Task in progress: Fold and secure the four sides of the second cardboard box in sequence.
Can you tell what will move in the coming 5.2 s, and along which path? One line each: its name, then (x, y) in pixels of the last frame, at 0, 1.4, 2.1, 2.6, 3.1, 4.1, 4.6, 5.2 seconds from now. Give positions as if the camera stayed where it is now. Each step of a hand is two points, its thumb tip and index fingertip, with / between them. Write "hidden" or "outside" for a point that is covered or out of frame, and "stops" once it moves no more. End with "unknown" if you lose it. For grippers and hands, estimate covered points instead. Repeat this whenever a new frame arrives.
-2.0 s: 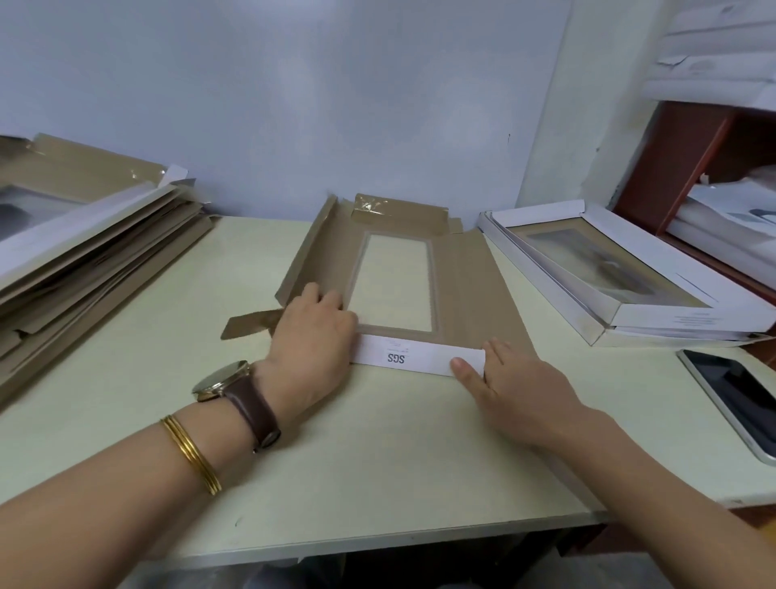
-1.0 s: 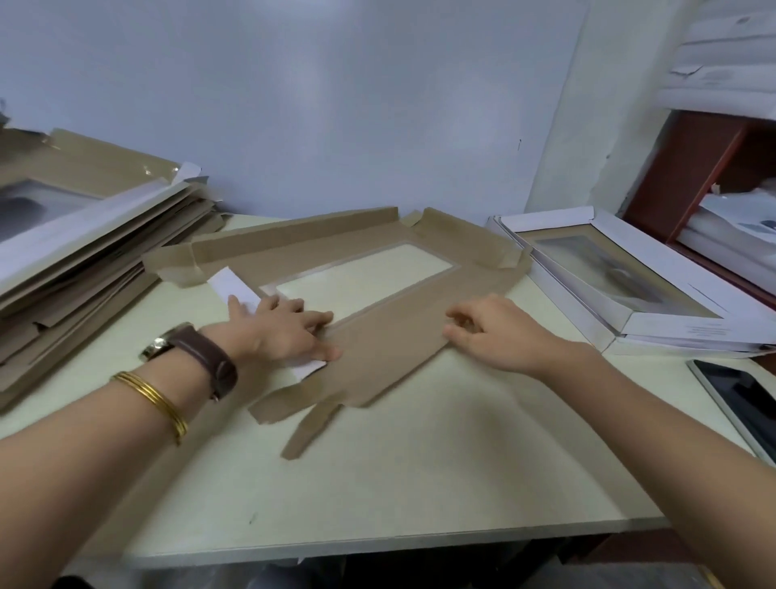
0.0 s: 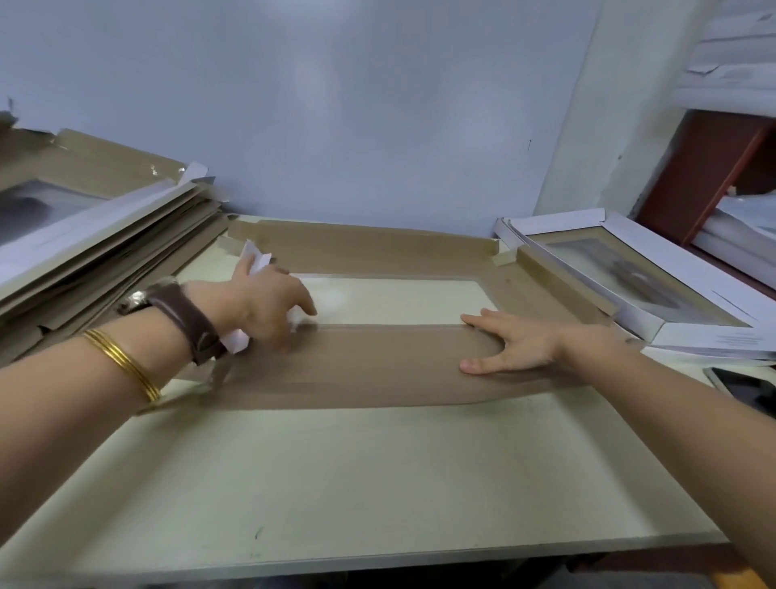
brown and white cardboard box with window: (388, 306) (411, 297) (416, 283) stops
left hand: (290, 345)/(317, 311) (369, 319)/(356, 306) (376, 416)/(397, 345) (368, 364)/(385, 339) (374, 343)/(342, 357) (356, 320)/(339, 305) (419, 350)/(415, 312) (394, 340)/(373, 305)
right hand: (460, 370)/(461, 317) (445, 375)/(445, 330) (399, 330)/(422, 305) (402, 311)/(422, 305) (495, 388)/(502, 368) (488, 337)/(499, 301) (409, 345)/(420, 316) (471, 347)/(495, 319)

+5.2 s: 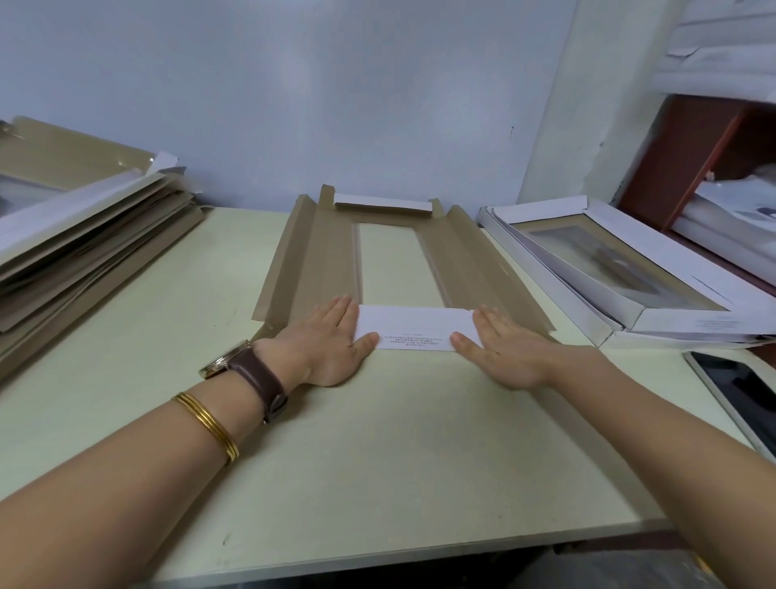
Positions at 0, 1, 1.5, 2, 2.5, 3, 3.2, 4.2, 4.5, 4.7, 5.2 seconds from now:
left hand: (374, 333)/(353, 298) (331, 319)/(319, 325) (350, 295)/(328, 269) (348, 346)/(349, 313) (381, 396)/(387, 346) (422, 407)/(418, 338) (418, 408)/(421, 349) (391, 392)/(350, 383) (359, 375)/(351, 370) (356, 365)/(347, 367) (352, 335)/(359, 315)
right hand: (452, 338)/(478, 309) (472, 330)/(479, 339) (482, 303)/(495, 283) (481, 341)/(481, 308) (486, 372)/(475, 364) (408, 402)/(411, 342) (435, 409)/(432, 346) (483, 392)/(470, 354) (489, 395)/(483, 381) (495, 386)/(491, 383) (476, 343)/(471, 322)

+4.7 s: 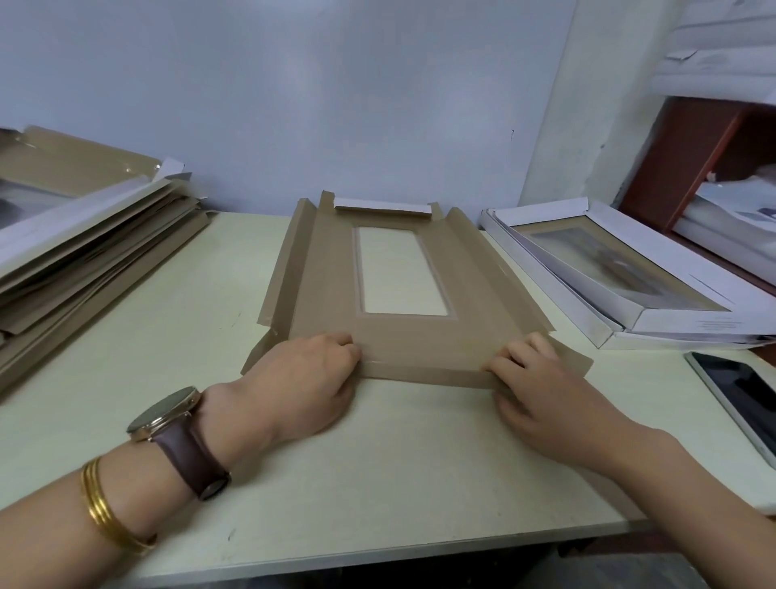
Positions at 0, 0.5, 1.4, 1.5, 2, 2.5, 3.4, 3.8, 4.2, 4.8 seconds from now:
left hand: (357, 365)/(349, 368) (353, 336)/(361, 317) (407, 378)/(387, 326) (406, 377)/(379, 325) (403, 369)/(357, 321) (393, 362)/(367, 363) (345, 321)/(351, 330) (355, 337)/(385, 318) (413, 348)/(409, 308) (376, 339)/(368, 308)
right hand: (495, 386)/(492, 384) (477, 344)/(471, 323) (426, 378)/(435, 331) (440, 379)/(450, 331) (445, 381)/(463, 332) (449, 368)/(469, 359) (492, 337)/(499, 343) (476, 327)/(462, 328) (393, 337)/(410, 312) (457, 341)/(474, 315)

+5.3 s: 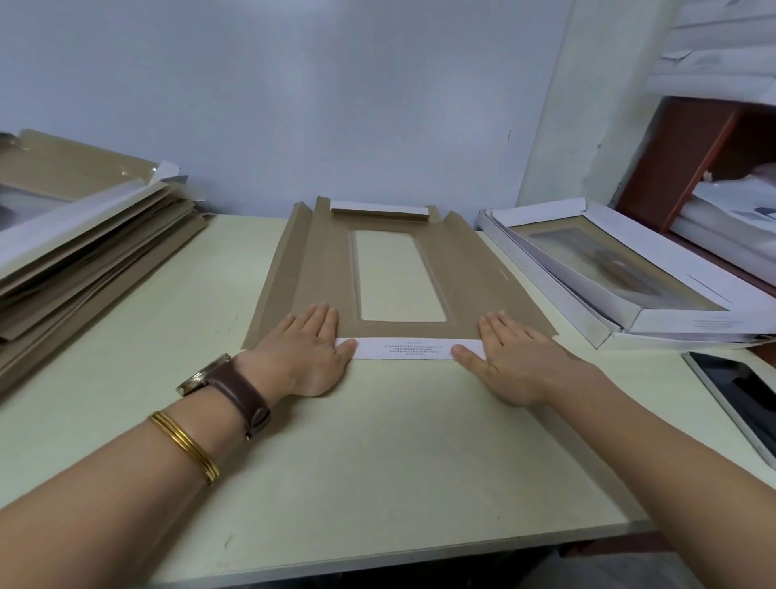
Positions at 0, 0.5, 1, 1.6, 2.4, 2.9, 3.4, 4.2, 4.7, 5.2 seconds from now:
left hand: (352, 339)/(333, 306) (352, 338)/(331, 305) (359, 328)/(329, 358) (356, 363)/(360, 347) (341, 381)/(269, 303) (340, 379)/(277, 319) (338, 374)/(320, 325) (342, 352)/(320, 344) (317, 333)/(315, 340) (310, 367)/(325, 368)
right hand: (457, 348)/(482, 316) (466, 348)/(487, 317) (489, 334)/(504, 364) (485, 359)/(480, 349) (496, 378)/(559, 340) (494, 375)/(537, 324) (495, 369)/(513, 367) (512, 338)/(510, 354) (500, 341)/(502, 348) (520, 340)/(494, 352)

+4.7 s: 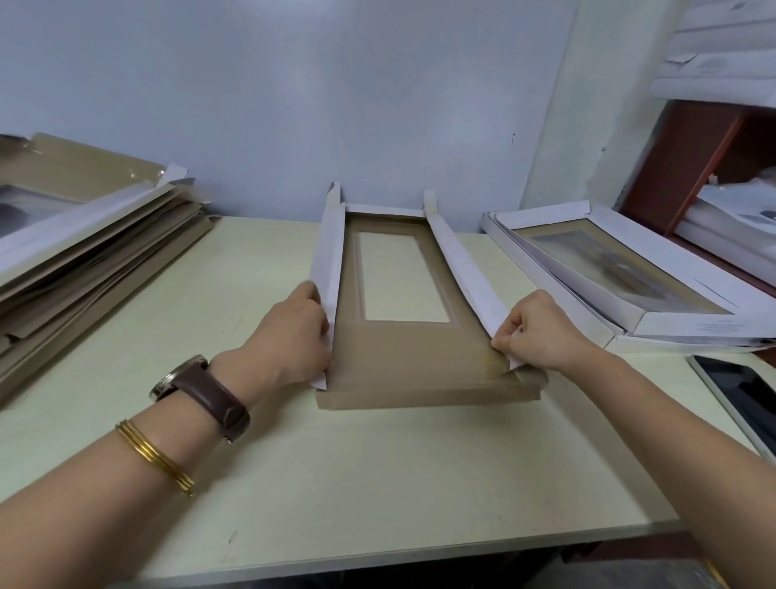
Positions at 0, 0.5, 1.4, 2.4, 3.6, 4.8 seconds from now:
left hand: (321, 333)/(319, 341) (314, 366)/(329, 367) (354, 358)/(325, 352) (339, 340)/(333, 345) (316, 376)/(344, 350) (336, 318)/(333, 304)
right hand: (503, 343)/(505, 350) (523, 342)/(496, 354) (531, 390)/(511, 369) (496, 352)/(501, 349) (499, 414)/(486, 355) (494, 339)/(518, 309)

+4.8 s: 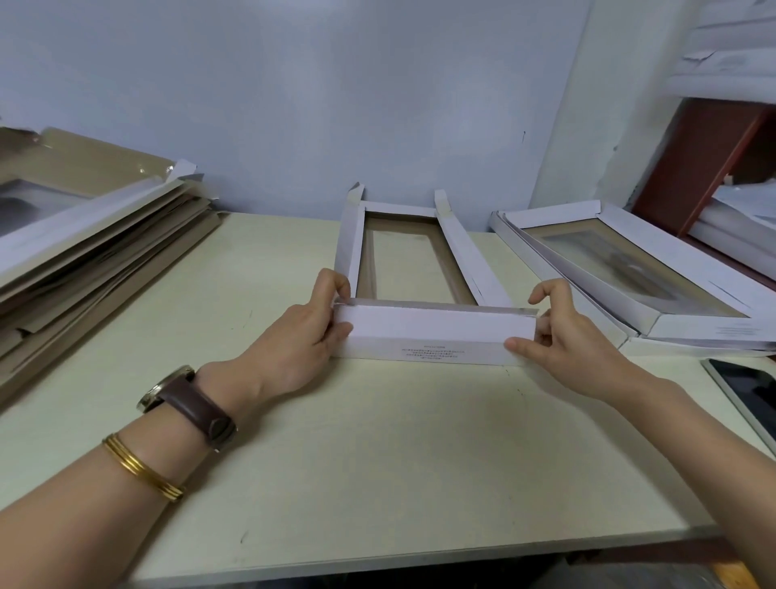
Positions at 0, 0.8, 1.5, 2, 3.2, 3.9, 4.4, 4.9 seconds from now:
left hand: (347, 317)/(344, 302) (357, 341)/(366, 325) (352, 334)/(350, 341) (412, 341)/(399, 345) (410, 339)/(400, 346) (412, 338)/(402, 345) (411, 338)/(404, 341) (411, 340)/(398, 347)
right hand: (506, 339)/(530, 309) (508, 348)/(492, 336) (495, 348)/(507, 364) (493, 352)/(503, 358) (497, 340)/(506, 327) (521, 348)/(510, 341) (515, 339)/(514, 338) (480, 347)/(546, 359)

